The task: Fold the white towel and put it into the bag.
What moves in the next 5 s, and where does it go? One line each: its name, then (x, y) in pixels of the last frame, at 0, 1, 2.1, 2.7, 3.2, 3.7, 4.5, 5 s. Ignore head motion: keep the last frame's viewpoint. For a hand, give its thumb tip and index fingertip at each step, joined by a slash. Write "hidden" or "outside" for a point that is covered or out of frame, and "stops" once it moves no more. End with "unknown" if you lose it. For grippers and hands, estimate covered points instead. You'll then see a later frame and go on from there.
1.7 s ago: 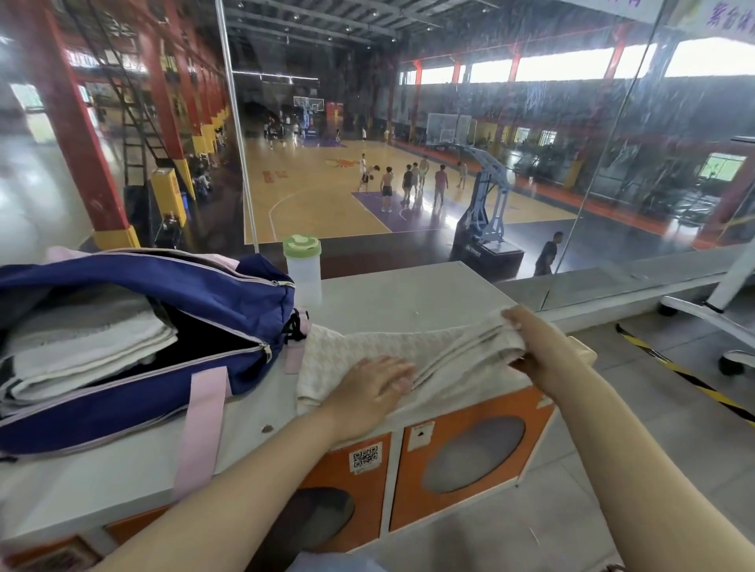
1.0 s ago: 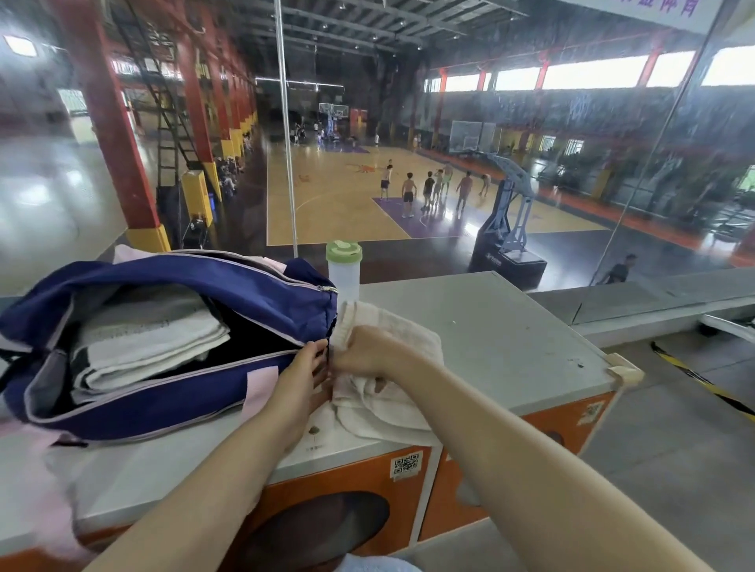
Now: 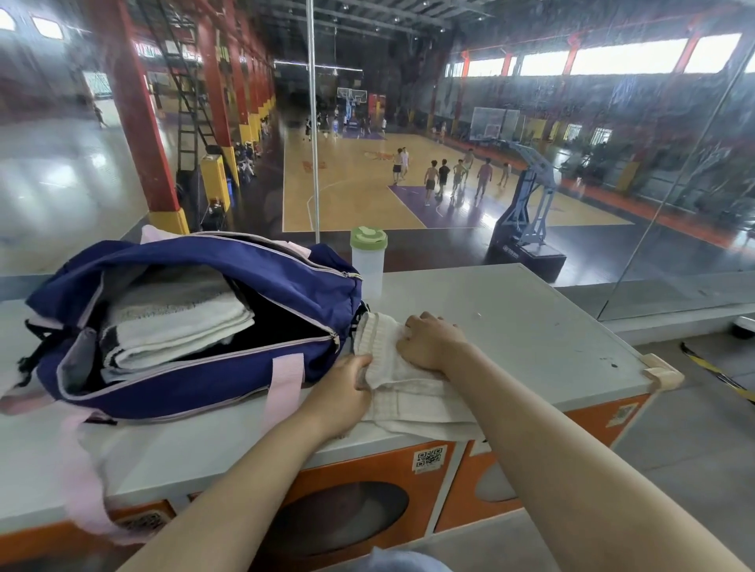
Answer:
white towel: (408, 383) (390, 415) (205, 359) (215, 329) (222, 309) (242, 303) (245, 278) (247, 279)
navy duffel bag with pink straps: (198, 327) (216, 315) (260, 313) (248, 326) stops
left hand: (369, 385)/(372, 352) (240, 322)/(264, 302) (194, 201)/(215, 200) (188, 182)/(225, 184) (192, 194)/(220, 188) (191, 195)/(223, 194) (196, 199)/(225, 196) (189, 199)/(220, 194)
right hand: (406, 341)/(409, 332) (397, 350)/(382, 360) (157, 291)/(163, 275) unknown

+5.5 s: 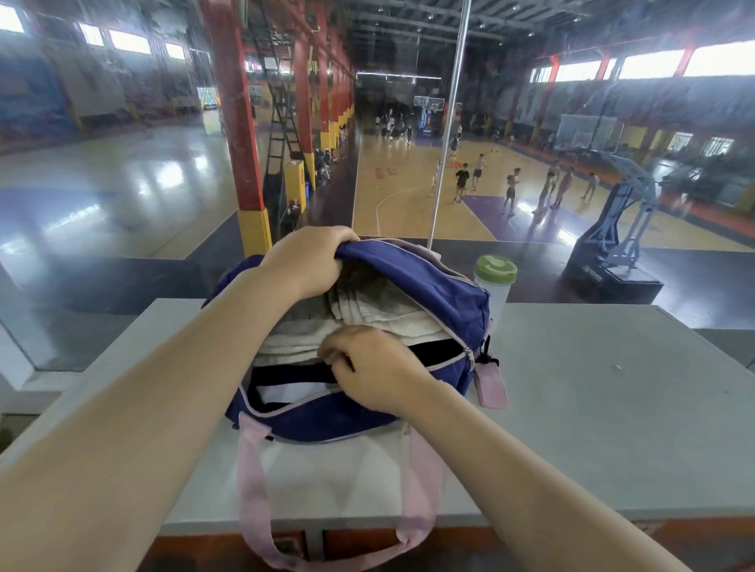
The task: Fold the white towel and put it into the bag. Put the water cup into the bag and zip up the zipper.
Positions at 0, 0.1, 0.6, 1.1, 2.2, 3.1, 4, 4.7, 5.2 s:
white towel: (380, 311) (402, 339) (402, 339) (402, 339) (402, 339) (402, 339) (402, 339) (402, 339) hidden
water cup with green lid: (494, 285) (494, 285) (483, 279) (483, 270) (375, 251) hidden (289, 291) stops
navy duffel bag with pink straps: (352, 342) (349, 344) (345, 345) (345, 345) (340, 348) (351, 340) (351, 339) (342, 344) (335, 347)
left hand: (336, 260)/(360, 244) (338, 276)/(360, 252) (331, 321)/(359, 320) (327, 336)/(356, 339) (282, 318)/(288, 310) (264, 268)/(291, 229) (253, 269)/(282, 235) (337, 281)/(354, 255) (472, 302)/(475, 290)
right hand: (337, 353)/(318, 351) (371, 347)/(350, 361) (486, 282)/(476, 269) (475, 277)/(485, 251) (355, 277)/(371, 215) (316, 294)/(305, 259) (305, 283)/(297, 263) (442, 270)/(426, 260) (482, 308)/(469, 307)

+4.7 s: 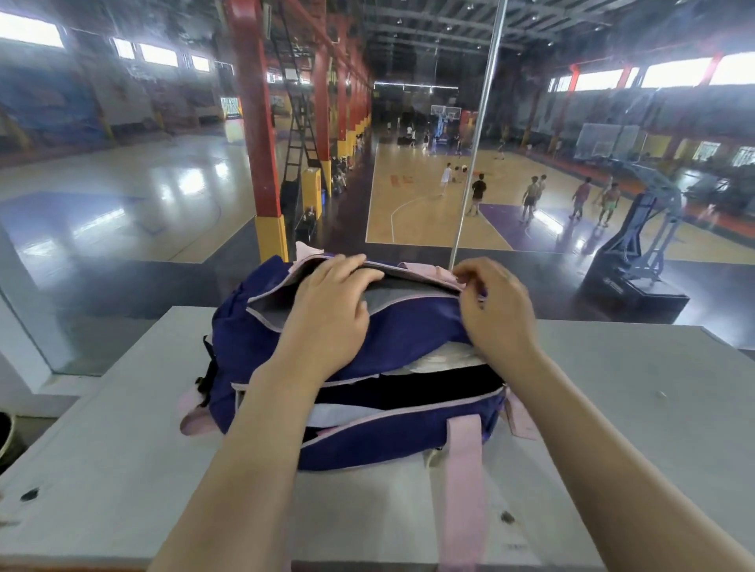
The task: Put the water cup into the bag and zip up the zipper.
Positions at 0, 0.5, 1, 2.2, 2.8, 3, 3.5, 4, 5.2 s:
navy duffel bag with pink straps: (363, 363) (355, 365) (344, 366) (343, 367) (343, 368) (351, 367) (355, 363) (361, 364) (354, 375)
left hand: (359, 296)/(378, 268) (505, 322)/(508, 308) (487, 312)/(488, 310) (507, 331)/(487, 336) (476, 319)/(483, 327) (434, 300)/(440, 312) (372, 287)/(378, 304) (228, 292)/(238, 300) (371, 402)/(382, 401)
right hand: (472, 287)/(455, 275) (513, 327)/(498, 326) (492, 339)/(476, 349) (515, 322)/(502, 331) (495, 342)/(492, 341) (512, 335)/(505, 335) (393, 306)/(385, 294) (417, 310)/(420, 312) (437, 417)/(448, 358)

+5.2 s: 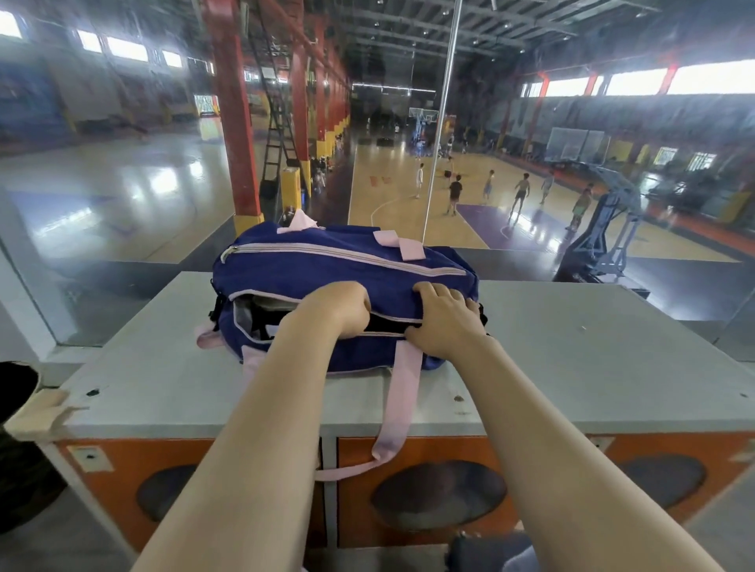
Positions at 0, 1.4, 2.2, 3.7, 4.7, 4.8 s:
left hand: (359, 314)/(367, 317) (436, 295)/(424, 285) (404, 273)/(399, 276) (248, 290)/(244, 300) (392, 289)/(384, 301) (405, 299)/(400, 306)
right hand: (408, 327)/(416, 288) (437, 269)/(424, 261) (427, 276)/(438, 285) (368, 255)/(367, 248) (389, 277)/(397, 265) (407, 287)/(406, 271)

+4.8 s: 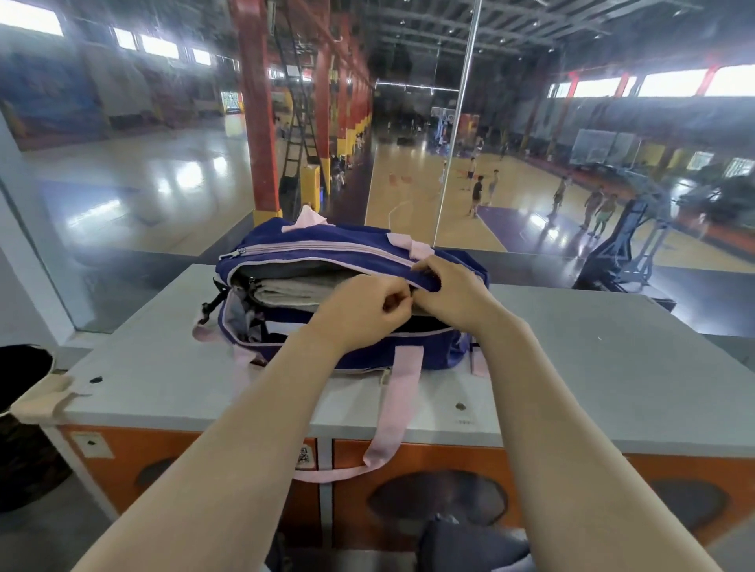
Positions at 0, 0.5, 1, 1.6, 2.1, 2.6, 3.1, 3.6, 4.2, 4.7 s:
left hand: (407, 300)/(402, 308) (463, 323)/(448, 316) (461, 327)/(447, 338) (433, 316)/(444, 327) (380, 309)/(379, 315) (347, 308)/(340, 329) (325, 303)/(324, 327) (319, 301)/(309, 313) (179, 309)/(176, 311) (190, 315)/(186, 319)
right hand: (410, 289)/(410, 272) (478, 322)/(475, 325) (451, 311)/(453, 322) (439, 316)/(454, 328) (462, 309)/(468, 315) (359, 314)/(356, 311) (345, 301)/(345, 306) (348, 304)/(354, 313) (380, 295)/(381, 302) (376, 300)/(377, 303)

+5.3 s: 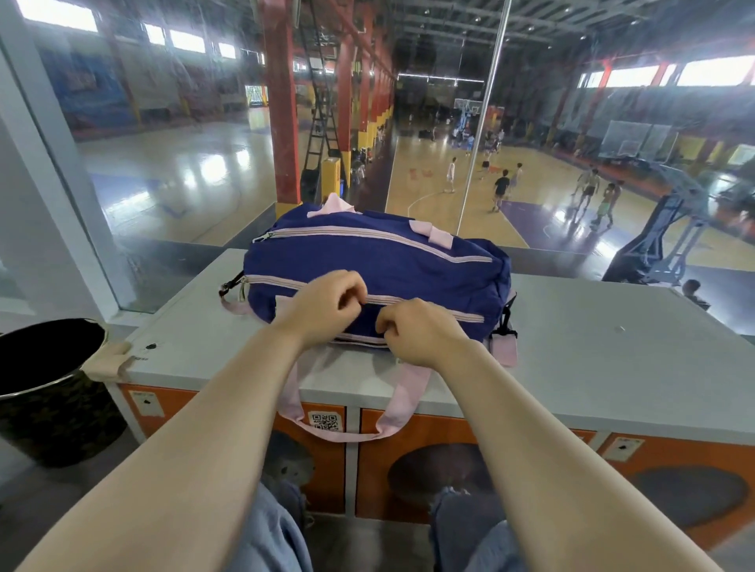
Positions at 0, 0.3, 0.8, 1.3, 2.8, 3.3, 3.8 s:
left hand: (355, 298)/(364, 303) (385, 342)/(395, 342) (409, 337)/(392, 331) (413, 333)/(394, 328) (386, 324)/(380, 330) (310, 324)/(309, 322) (294, 328)/(293, 330)
right hand: (390, 326)/(376, 330) (417, 335)/(410, 336) (420, 333)/(410, 304) (415, 328)/(414, 325) (415, 327)/(413, 329) (420, 321)/(416, 320) (418, 321)/(416, 319)

